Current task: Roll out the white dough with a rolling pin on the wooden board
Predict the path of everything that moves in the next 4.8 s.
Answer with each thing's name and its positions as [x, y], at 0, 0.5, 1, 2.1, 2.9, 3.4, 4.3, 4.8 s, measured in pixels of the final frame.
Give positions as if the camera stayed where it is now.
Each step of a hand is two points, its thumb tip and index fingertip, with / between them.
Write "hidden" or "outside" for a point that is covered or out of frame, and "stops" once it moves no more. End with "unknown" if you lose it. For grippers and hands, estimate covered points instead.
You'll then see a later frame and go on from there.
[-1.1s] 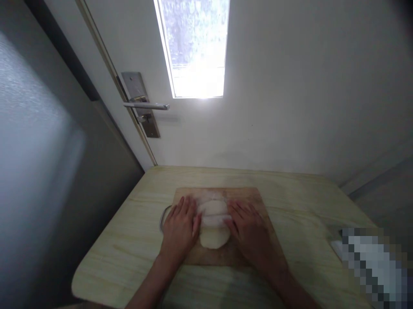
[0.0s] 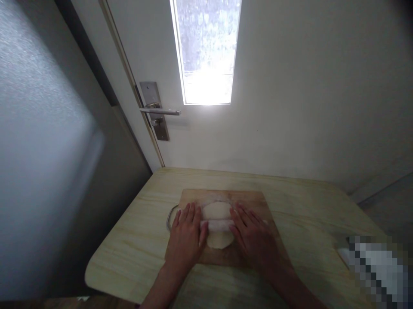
floury wooden rolling pin: [218, 226] [217, 205] [219, 225] [218, 213] [220, 207] [219, 211] [220, 216] [219, 217]
left hand: [205, 224]/[202, 208] [207, 189]/[202, 181] [203, 222]/[200, 206] [204, 203]/[206, 191] [205, 198]/[203, 191] [205, 202]/[206, 191] [200, 205]/[206, 193] [199, 206]/[206, 193]
right hand: [233, 226]/[230, 210] [227, 193]/[226, 185] [235, 226]/[231, 211] [230, 203]/[225, 195] [232, 194]/[232, 190] [237, 202]/[228, 194] [242, 209]/[229, 196] [239, 210]/[228, 196]

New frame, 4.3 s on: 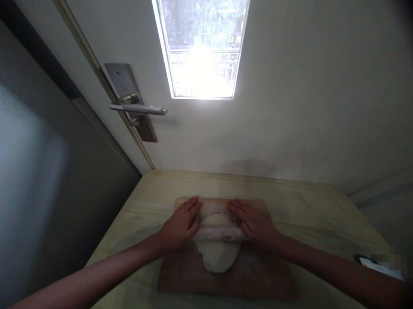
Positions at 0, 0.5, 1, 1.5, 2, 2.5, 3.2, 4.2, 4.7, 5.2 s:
left hand: [196, 221]/[203, 205] [196, 222]/[203, 205] [194, 222]/[204, 203] [195, 221]/[207, 202] [196, 223]/[204, 208] [209, 236]/[203, 224] [206, 240]/[193, 228] [200, 225]/[191, 234] [200, 222]/[191, 232] [199, 221]/[192, 232]
right hand: [244, 225]/[228, 208] [241, 226]/[228, 208] [241, 228]/[228, 209] [242, 228]/[227, 210] [241, 224]/[227, 212] [241, 228]/[238, 220] [242, 234]/[246, 229] [240, 227]/[245, 235] stops

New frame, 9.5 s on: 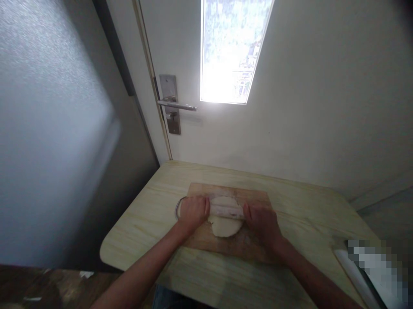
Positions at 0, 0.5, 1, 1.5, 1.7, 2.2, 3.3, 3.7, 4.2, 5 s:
floury wooden rolling pin: [226, 211] [227, 212] [227, 212] [227, 206] [226, 211] [226, 203] [226, 204] [228, 205] [231, 201] [229, 209]
left hand: [209, 197]/[204, 204] [208, 198]/[203, 205] [208, 195]/[203, 203] [210, 196]/[204, 203] [209, 195]/[203, 203] [209, 194]/[204, 200] [209, 191]/[204, 197] [213, 193]/[208, 198] [213, 188]/[207, 195] [212, 199]/[207, 205]
right hand: [246, 205]/[249, 214] [247, 208]/[250, 216] [246, 205]/[250, 214] [244, 204]/[248, 212] [246, 204]/[249, 212] [245, 203]/[246, 208] [245, 199]/[247, 208] [249, 200]/[250, 206] [249, 200]/[248, 205] [248, 207]/[248, 212]

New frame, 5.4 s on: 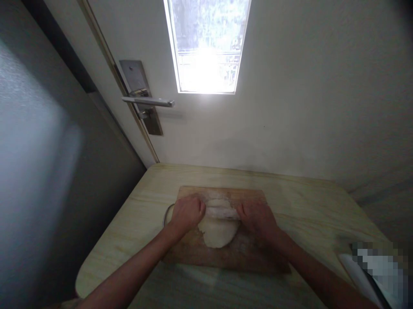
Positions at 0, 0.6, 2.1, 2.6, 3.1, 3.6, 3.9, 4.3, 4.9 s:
floury wooden rolling pin: [222, 213] [221, 215] [221, 198] [218, 193] [216, 193] [220, 212] [216, 208] [215, 205] [213, 200]
left hand: [201, 201]/[196, 209] [201, 205]/[197, 209] [203, 180]/[202, 179] [199, 179]/[199, 179] [199, 181]/[200, 176] [196, 213]/[203, 198] [193, 201]/[193, 187] [196, 201]/[194, 185] [194, 193]/[195, 188]
right hand: [240, 206]/[243, 213] [242, 210]/[243, 217] [235, 181]/[234, 179] [233, 178]/[233, 178] [234, 186]/[232, 186] [241, 207]/[238, 205] [238, 202]/[234, 198] [229, 190]/[227, 186] [223, 182]/[225, 184]

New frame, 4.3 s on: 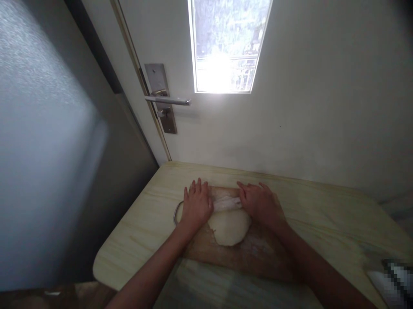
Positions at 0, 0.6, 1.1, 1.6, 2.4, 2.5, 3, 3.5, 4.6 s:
floury wooden rolling pin: [226, 204] [224, 199] [222, 195] [221, 192] [227, 199] [228, 204] [231, 210] [234, 207] [236, 201]
left hand: [207, 198]/[206, 183] [206, 190]/[206, 186] [204, 187]/[204, 185] [204, 185]/[203, 185] [210, 193]/[210, 190] [210, 195]/[210, 192] [219, 190]/[218, 176] [225, 184]/[228, 173] [232, 178]/[229, 176]
right hand: [241, 190]/[239, 186] [235, 182]/[236, 185] [232, 179]/[233, 182] [230, 177]/[231, 180] [246, 199]/[247, 202] [247, 208]/[247, 210] [241, 224]/[242, 209] [241, 223]/[242, 202] [244, 214]/[244, 195]

